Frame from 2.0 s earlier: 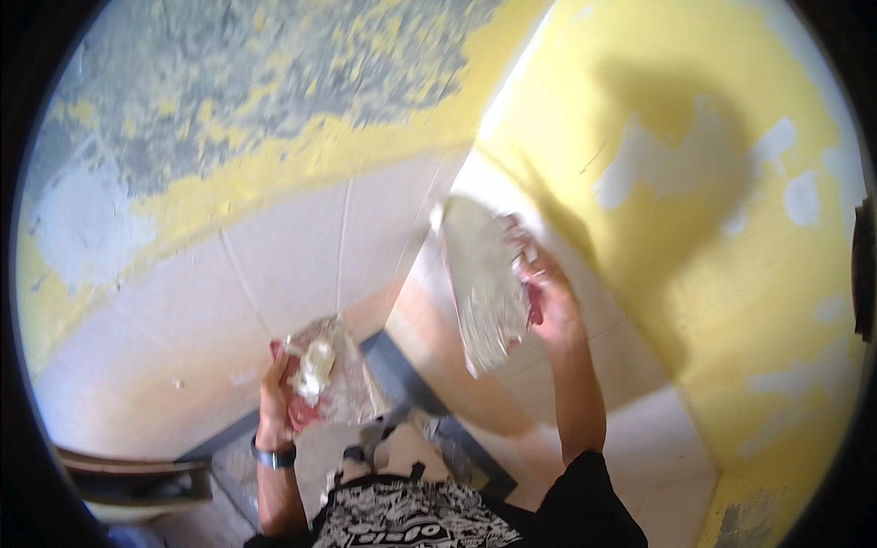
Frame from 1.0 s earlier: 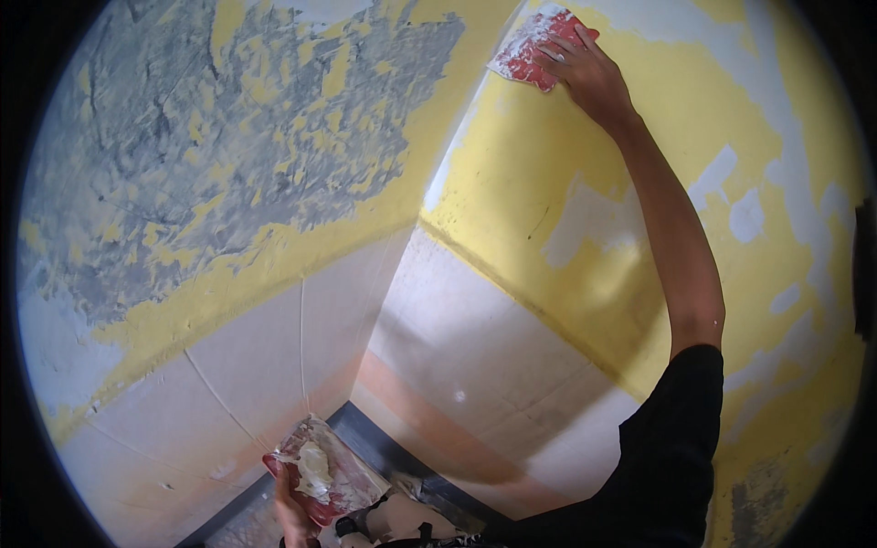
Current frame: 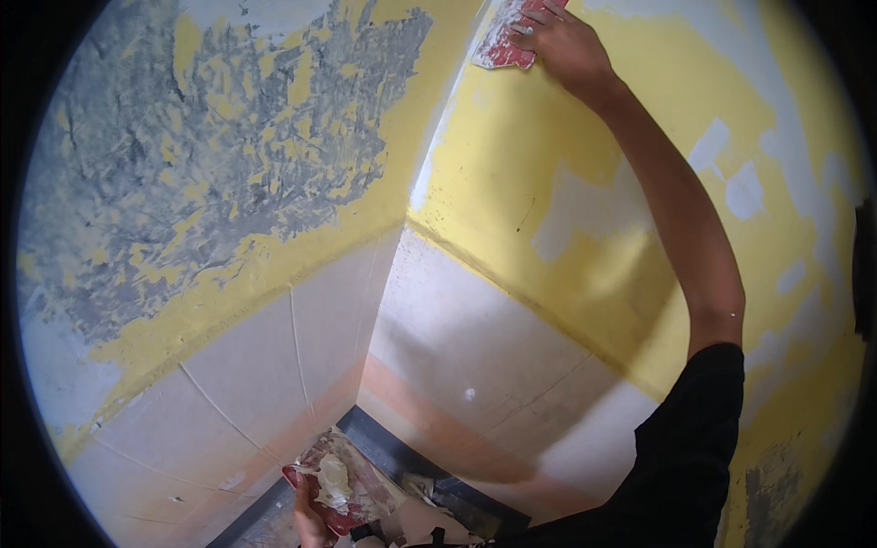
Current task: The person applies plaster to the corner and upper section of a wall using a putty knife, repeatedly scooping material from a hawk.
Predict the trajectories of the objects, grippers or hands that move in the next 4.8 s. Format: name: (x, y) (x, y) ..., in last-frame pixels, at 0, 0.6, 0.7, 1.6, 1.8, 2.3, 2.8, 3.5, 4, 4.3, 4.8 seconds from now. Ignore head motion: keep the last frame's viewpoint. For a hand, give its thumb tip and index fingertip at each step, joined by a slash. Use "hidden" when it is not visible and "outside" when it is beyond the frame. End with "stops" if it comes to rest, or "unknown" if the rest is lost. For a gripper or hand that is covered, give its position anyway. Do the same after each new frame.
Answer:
red plastic putty scraper: (513, 33) (509, 281) (460, 405) (446, 445) (442, 451) (419, 458) (432, 434) (427, 446) (441, 418) (525, 191) (527, 225)
red scraper with plaster mound: (340, 482) (336, 471) (345, 465) (374, 493) (385, 503) (364, 492) (360, 477) (363, 482) (349, 479) (372, 375) (404, 264)
left hand: (297, 477)/(318, 462) (284, 478)/(301, 456) (287, 471)/(308, 449) (311, 475)/(335, 454) (327, 467)/(353, 455) (316, 449)/(347, 444) (304, 441)/(340, 433) (312, 441)/(340, 438) (288, 449)/(328, 439) (307, 343)/(361, 339) (328, 223)/(386, 220)
right hand: (530, 46)/(520, 41) (559, 285)/(538, 271) (504, 410)/(483, 396) (470, 419)/(460, 380) (454, 419)/(438, 381) (425, 425)/(404, 409) (447, 404)/(432, 377) (433, 415)/(412, 388) (470, 391)/(448, 375) (566, 187)/(543, 179) (542, 196)/(516, 191)

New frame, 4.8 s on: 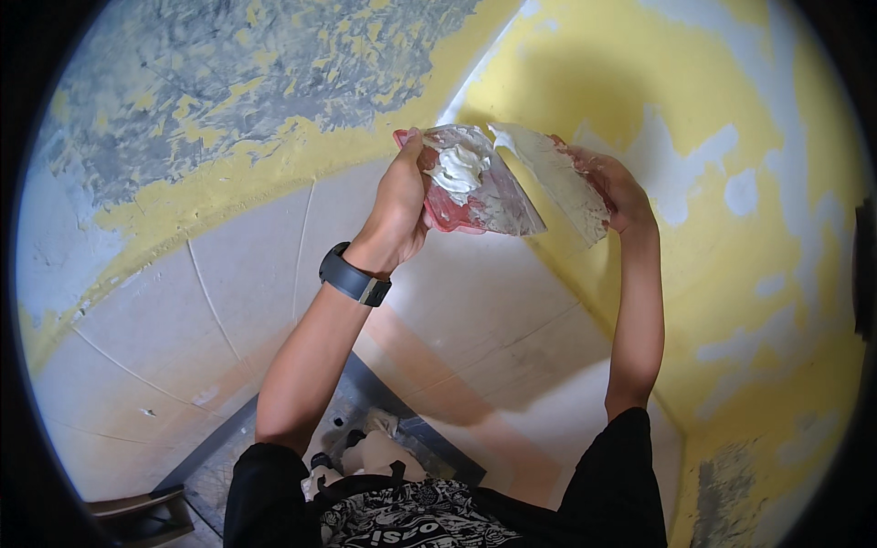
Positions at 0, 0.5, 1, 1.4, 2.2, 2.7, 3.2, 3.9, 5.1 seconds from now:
red plastic putty scraper: (562, 181) (612, 46) (569, 67) (586, 32) (579, 41) (566, 60) (570, 83) (416, 345) (433, 386)
red scraper with plaster mound: (470, 181) (423, 237) (374, 351) (388, 366) (382, 374) (386, 372) (386, 374) (348, 364) (355, 372)
left hand: (417, 133)/(462, 144) (366, 197)/(407, 195) (319, 330)/(355, 317) (331, 348)/(367, 335) (328, 359)/(358, 344) (336, 360)/(364, 348) (328, 363)/(356, 348) (291, 363)/(315, 339) (317, 379)/(332, 361)
right hand: (580, 163)/(559, 153) (637, 48)/(638, 24) (580, 88)/(555, 76) (588, 61)/(566, 49) (593, 57)/(573, 56) (565, 85)/(563, 84) (552, 113)/(545, 104) (460, 368)/(447, 355) (447, 359)/(435, 333)

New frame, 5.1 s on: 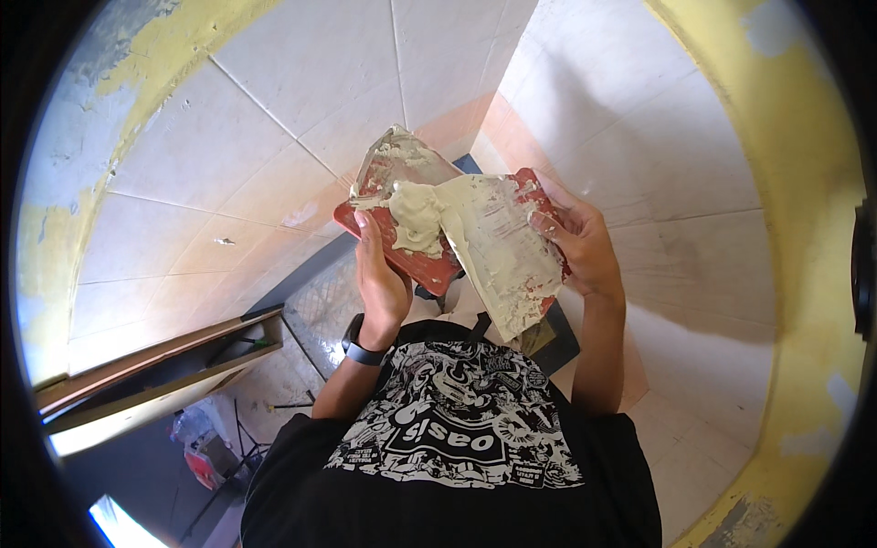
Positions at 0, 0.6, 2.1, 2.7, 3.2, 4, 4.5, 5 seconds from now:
red plastic putty scraper: (507, 249) (642, 80) outside outside outside (491, 53) (537, 177) (487, 233)
red scraper with plaster mound: (408, 211) (429, 200) (426, 210) (419, 215) (418, 215) (419, 207) (403, 220) (403, 229)
left hand: (351, 217)/(387, 194) (362, 193)/(400, 171) (366, 208)/(404, 192) (365, 215)/(398, 193) (365, 216)/(397, 195) (358, 218)/(383, 190) (336, 225)/(362, 197) (358, 204)/(387, 201)
right hand: (533, 218)/(530, 179) (695, 80)/(698, 52) outside outside outside (545, 71)/(511, 48) (560, 200)/(554, 179) (493, 208)/(472, 174)

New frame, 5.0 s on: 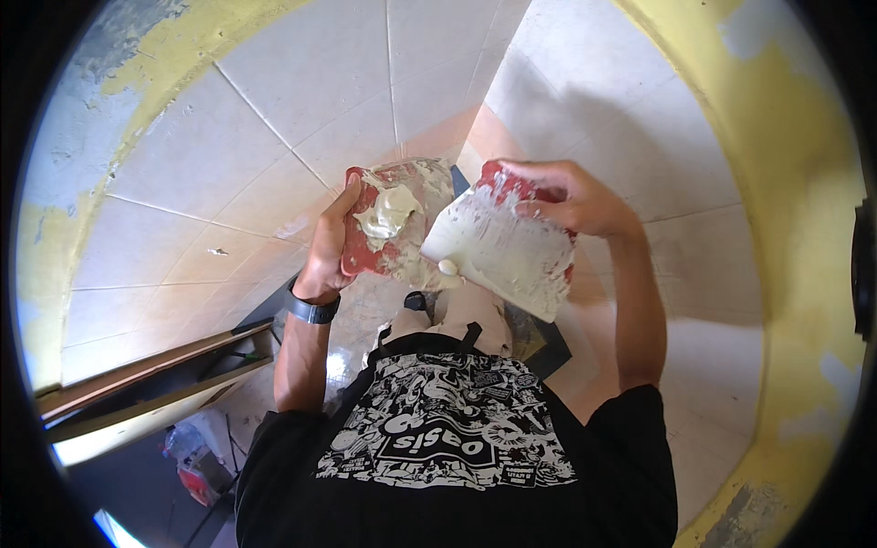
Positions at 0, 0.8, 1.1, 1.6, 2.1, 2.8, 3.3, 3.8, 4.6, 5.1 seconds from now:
red plastic putty scraper: (507, 241) hidden outside outside outside outside (577, 1) (487, 157) (526, 179) outside
red scraper with plaster mound: (401, 222) (408, 194) (401, 197) (403, 197) (402, 199) (399, 195) (399, 200) (394, 170) (395, 175) (411, 184)
left hand: (352, 180)/(387, 183) (357, 175)/(390, 171) (352, 185)/(386, 174) (352, 189)/(386, 179) (352, 189)/(383, 179) (349, 185)/(380, 176) (351, 190)/(380, 177) (331, 182)/(357, 160) (358, 159)/(394, 156) (359, 176)/(392, 168)

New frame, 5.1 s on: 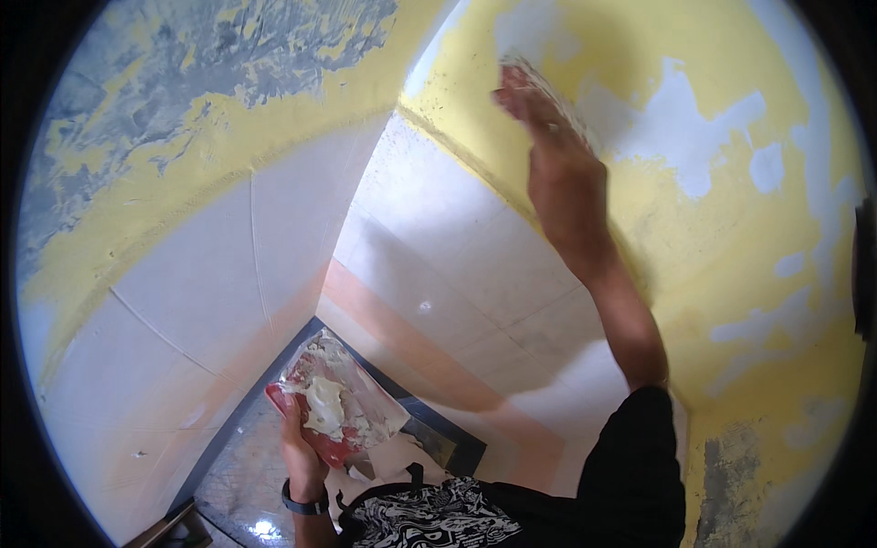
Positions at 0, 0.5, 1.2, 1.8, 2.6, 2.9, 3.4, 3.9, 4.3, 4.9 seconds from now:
red plastic putty scraper: (545, 104) (523, 100) (510, 114) (419, 360) (451, 379) (623, 174) (585, 81) (579, 89) (605, 77) (406, 376)
red scraper with plaster mound: (336, 399) (326, 404) (326, 403) (341, 388) (335, 386) (350, 388) (356, 393) (343, 401) (344, 397) (341, 404)
left hand: (286, 397)/(311, 381) (284, 411)/(302, 391) (277, 412)/(296, 392) (281, 401)/(299, 372) (302, 378)/(324, 367) (299, 386)/(327, 367) (303, 390)/(330, 372) (290, 402)/(315, 380) (288, 401)/(312, 376) (289, 410)/(309, 377)
right hand: (543, 142)/(535, 100) (504, 138)/(494, 92) (482, 144)/(482, 116) (464, 375)/(453, 365) (465, 348)/(439, 333) (658, 211)/(659, 192) (558, 126)/(554, 89) (561, 129)/(559, 99) (573, 111)/(576, 84) (452, 396)/(443, 372)

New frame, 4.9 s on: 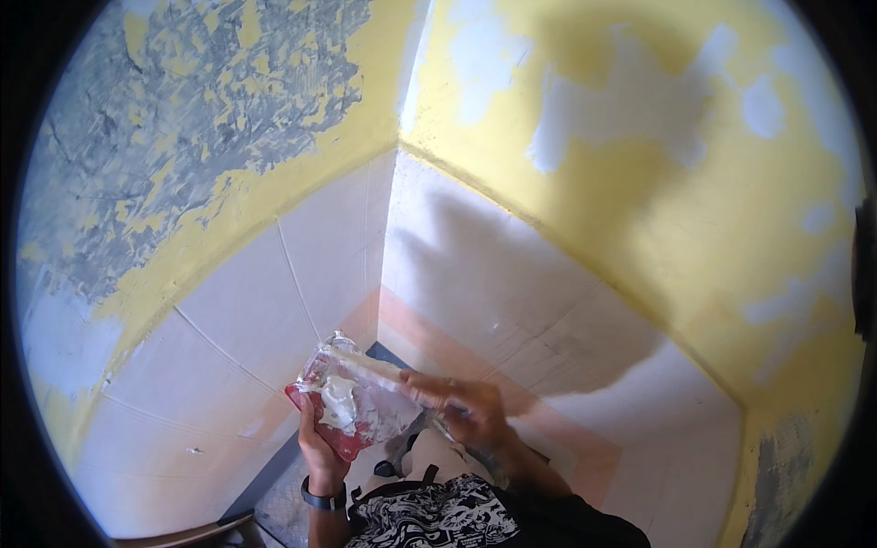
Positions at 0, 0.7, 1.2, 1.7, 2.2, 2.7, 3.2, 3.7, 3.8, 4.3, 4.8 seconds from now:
red plastic putty scraper: (391, 377) (448, 383) (457, 373) (446, 385) (461, 369) (491, 322) (598, 54) outside outside hidden outside
red scraper with plaster mound: (348, 400) (355, 412) (369, 384) (380, 377) (393, 375) (393, 370) (406, 374) (427, 339) (427, 339) (389, 360) (382, 365)
left hand: (303, 397)/(326, 376) (293, 386)/(315, 369) (319, 367)/(349, 352) (347, 369)/(373, 357) (349, 364)/(377, 352) (344, 363)/(377, 343) (343, 365)/(378, 343) (369, 337)/(410, 337) (374, 339)/(409, 337) (330, 371)/(357, 361) (329, 376)/(365, 365)
right hand: (435, 400)/(422, 376) (475, 355)/(468, 320) (483, 348)/(482, 313) (470, 357)/(463, 332) (479, 351)/(461, 340) (525, 327)/(510, 306) (653, 79)/(645, 58) outside outside unknown

